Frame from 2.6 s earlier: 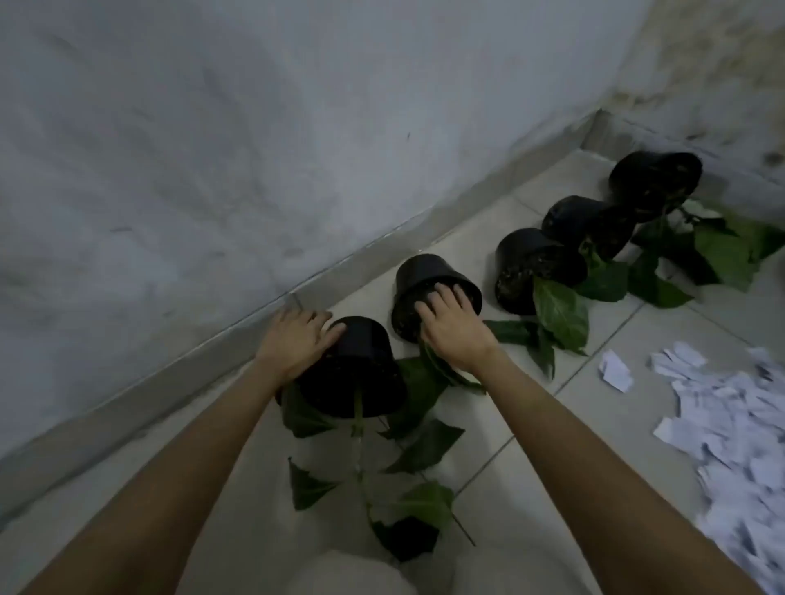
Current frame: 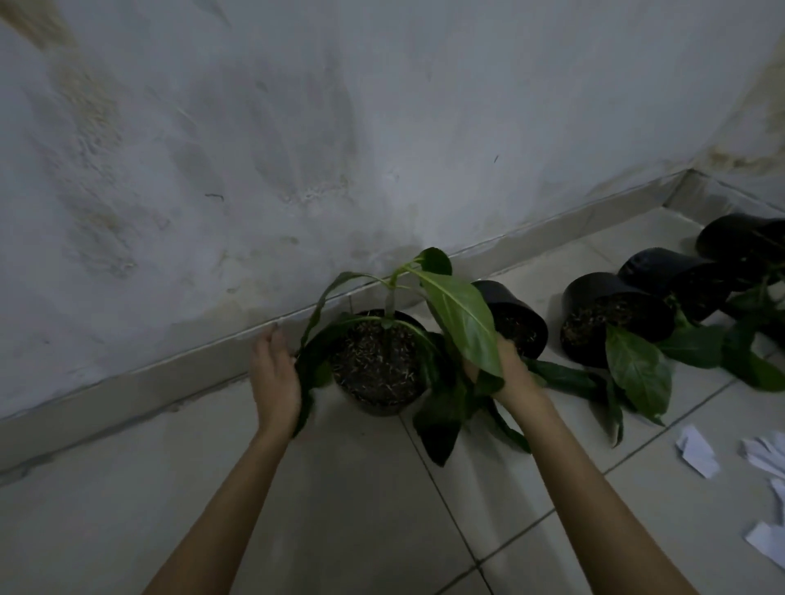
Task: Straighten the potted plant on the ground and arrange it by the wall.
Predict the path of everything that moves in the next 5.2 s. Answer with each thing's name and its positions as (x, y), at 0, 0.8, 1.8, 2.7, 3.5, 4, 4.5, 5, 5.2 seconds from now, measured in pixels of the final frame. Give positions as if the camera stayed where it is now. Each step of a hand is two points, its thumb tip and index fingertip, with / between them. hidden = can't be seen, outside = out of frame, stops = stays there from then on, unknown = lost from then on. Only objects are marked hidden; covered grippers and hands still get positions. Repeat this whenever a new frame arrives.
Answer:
black pot with tall drooping plant: (378, 358) (387, 354) (363, 333) stops
black pot with short leafy plant: (509, 324) (509, 324) (509, 324) (505, 322) (489, 310) (477, 303) (479, 306) stops
left hand: (280, 338)/(283, 332) (388, 399)/(340, 338) (402, 393)/(368, 369) (475, 308)/(459, 295) (452, 294)/(437, 299) (439, 292)/(430, 285) (447, 307)/(431, 305) (462, 328)/(442, 316) (479, 345)/(465, 337)
right hand: (462, 359)/(459, 354) (374, 410)/(406, 371) (406, 419)/(410, 404) (551, 328)/(555, 312) (538, 289)/(534, 285) (524, 283)/(522, 266) (527, 325)/(515, 347) (527, 317)/(516, 323) (516, 320)/(512, 327)

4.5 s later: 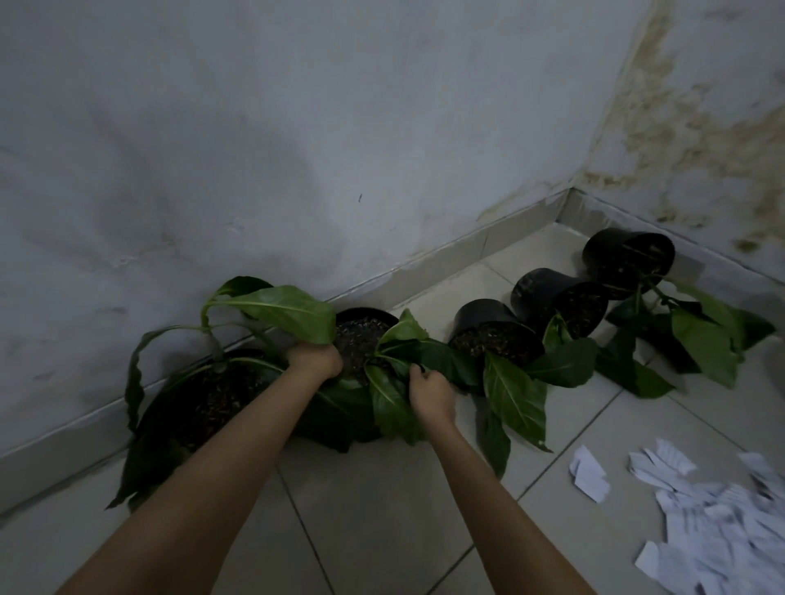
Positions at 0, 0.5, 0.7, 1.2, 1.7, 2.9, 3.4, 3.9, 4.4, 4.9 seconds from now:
black pot with short leafy plant: (368, 350) (366, 356) (363, 356) (353, 353) (347, 344) (351, 339) stops
black pot with upright-leaved plant: (493, 337) (493, 337) (493, 337) (493, 337) (493, 337) (499, 346) (488, 339) (463, 336) (460, 330) (442, 311)
left hand: (330, 356)/(318, 354) (342, 380)/(326, 367) (361, 397)/(350, 387) (373, 397)/(388, 386) (351, 371)/(368, 375) (487, 338)/(477, 330) (452, 321)/(448, 331) (428, 333)/(410, 329) (465, 361)/(426, 310) (448, 338)/(407, 305)
right hand: (413, 366)/(407, 389) (412, 358)/(405, 365) (401, 363)/(401, 369) (402, 362)/(396, 366) (393, 348)/(390, 346) (552, 352)/(545, 338) (521, 313)/(532, 281) (463, 385)/(471, 363) (445, 368)/(503, 344) (446, 344)/(483, 319)

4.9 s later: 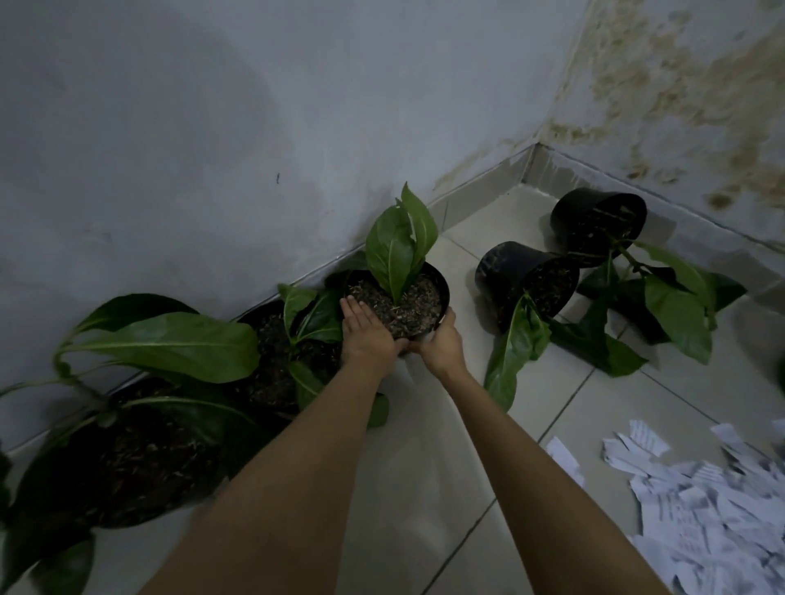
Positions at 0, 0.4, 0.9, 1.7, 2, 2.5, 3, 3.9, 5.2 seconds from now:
black pot with upright-leaved plant: (397, 301) (398, 296) (400, 290) (378, 297) stops
black pot with leaning long-leaved plant: (527, 281) (527, 281) (527, 281) (527, 281) (527, 281) (533, 279) (517, 278) (500, 278) (458, 240)
left hand: (404, 336)/(354, 301) (401, 332)/(359, 301) (408, 338)/(381, 294) (476, 265)/(471, 244) (490, 274)/(486, 257) (520, 282)/(506, 257) (510, 278)/(500, 255) (497, 290)/(455, 272) (476, 292)/(472, 255)
right hand: (401, 344)/(442, 308) (416, 339)/(439, 323) (432, 328)/(457, 316) (578, 281)/(594, 248) (590, 281)/(602, 267) (570, 284)/(576, 266) (550, 283)/(561, 249) (551, 292)/(567, 310) (490, 260)/(491, 256)

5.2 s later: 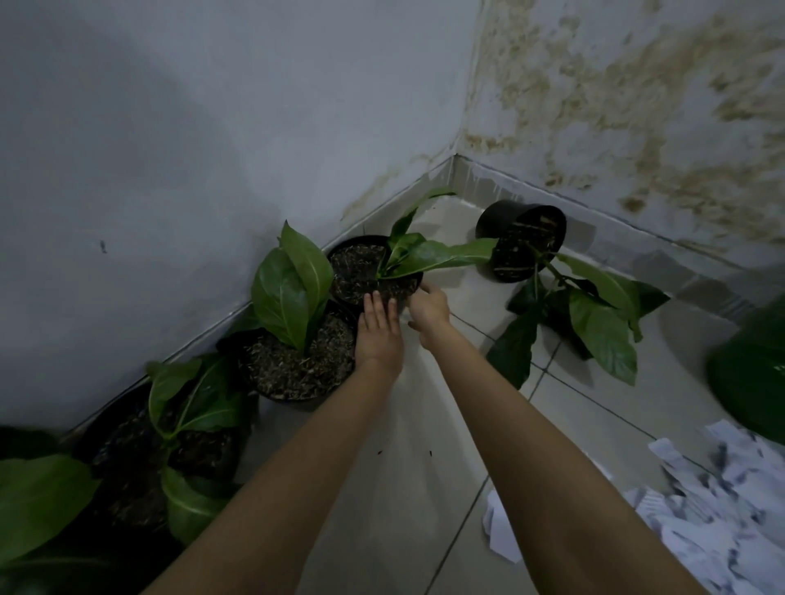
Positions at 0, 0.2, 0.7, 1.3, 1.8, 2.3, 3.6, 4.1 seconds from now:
black pot with broad-leaved plant: (521, 238) (521, 238) (521, 238) (540, 238) (522, 240) (513, 241) (501, 253) (475, 231)
left hand: (395, 334)/(386, 291) (396, 337)/(386, 296) (455, 223)/(437, 199) (534, 220)/(517, 205) (499, 226)/(491, 212) (487, 237)/(482, 238) (507, 271)/(499, 252) (491, 244)/(496, 240)
right hand: (407, 294)/(411, 287) (418, 301)/(427, 290) (559, 211)/(549, 214) (589, 229)/(603, 209) (552, 266)/(557, 230) (518, 298)/(513, 280) (541, 262)/(525, 263) (521, 263)/(502, 266)

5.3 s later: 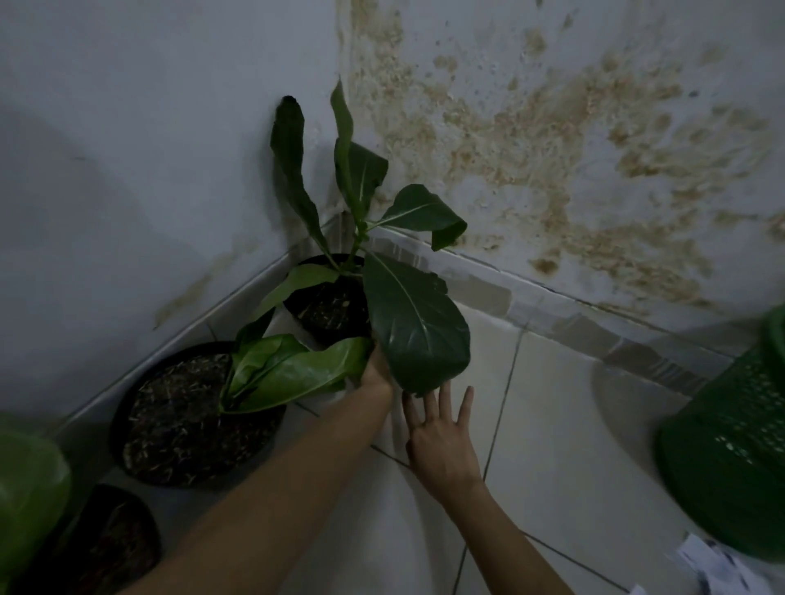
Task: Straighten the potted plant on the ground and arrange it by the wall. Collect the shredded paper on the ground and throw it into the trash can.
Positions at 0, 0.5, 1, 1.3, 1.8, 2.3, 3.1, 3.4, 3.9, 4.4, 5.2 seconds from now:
green mesh trash can: (730, 448) (730, 448) (730, 448) (730, 448) (730, 448) (730, 448) (730, 448) (730, 448) (730, 448) (730, 448) outside

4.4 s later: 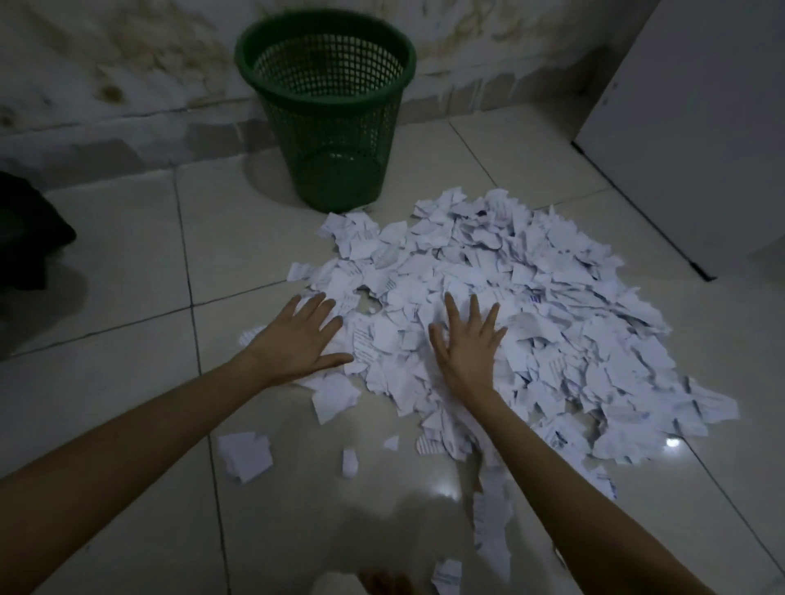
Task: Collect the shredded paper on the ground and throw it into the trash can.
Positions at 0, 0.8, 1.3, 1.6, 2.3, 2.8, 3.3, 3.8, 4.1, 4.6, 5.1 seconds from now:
green mesh trash can: (330, 108) (326, 114) (197, 162) (217, 181) (209, 177) stops
handful of shredded white paper: hidden hidden hidden hidden (380, 329) (377, 304) (386, 265) (385, 220) (386, 208) (363, 108) outside
left hand: (352, 347)/(319, 335) (325, 126)/(319, 114) (199, 183)/(191, 170) (221, 221)/(200, 181) (341, 310)/(327, 290) (366, 294)/(360, 281) (373, 246)/(386, 246) (374, 207)/(380, 208) (377, 194)/(390, 204) (343, 94)/(358, 98) outside
right hand: (433, 322)/(450, 294) (416, 299)/(426, 320) (401, 312)/(431, 290) (401, 314)/(428, 290) (423, 285)/(446, 266) (376, 282)/(379, 288) (387, 245)/(387, 245) (391, 201)/(383, 208) (396, 191)/(380, 205) (379, 87)/(375, 108) outside

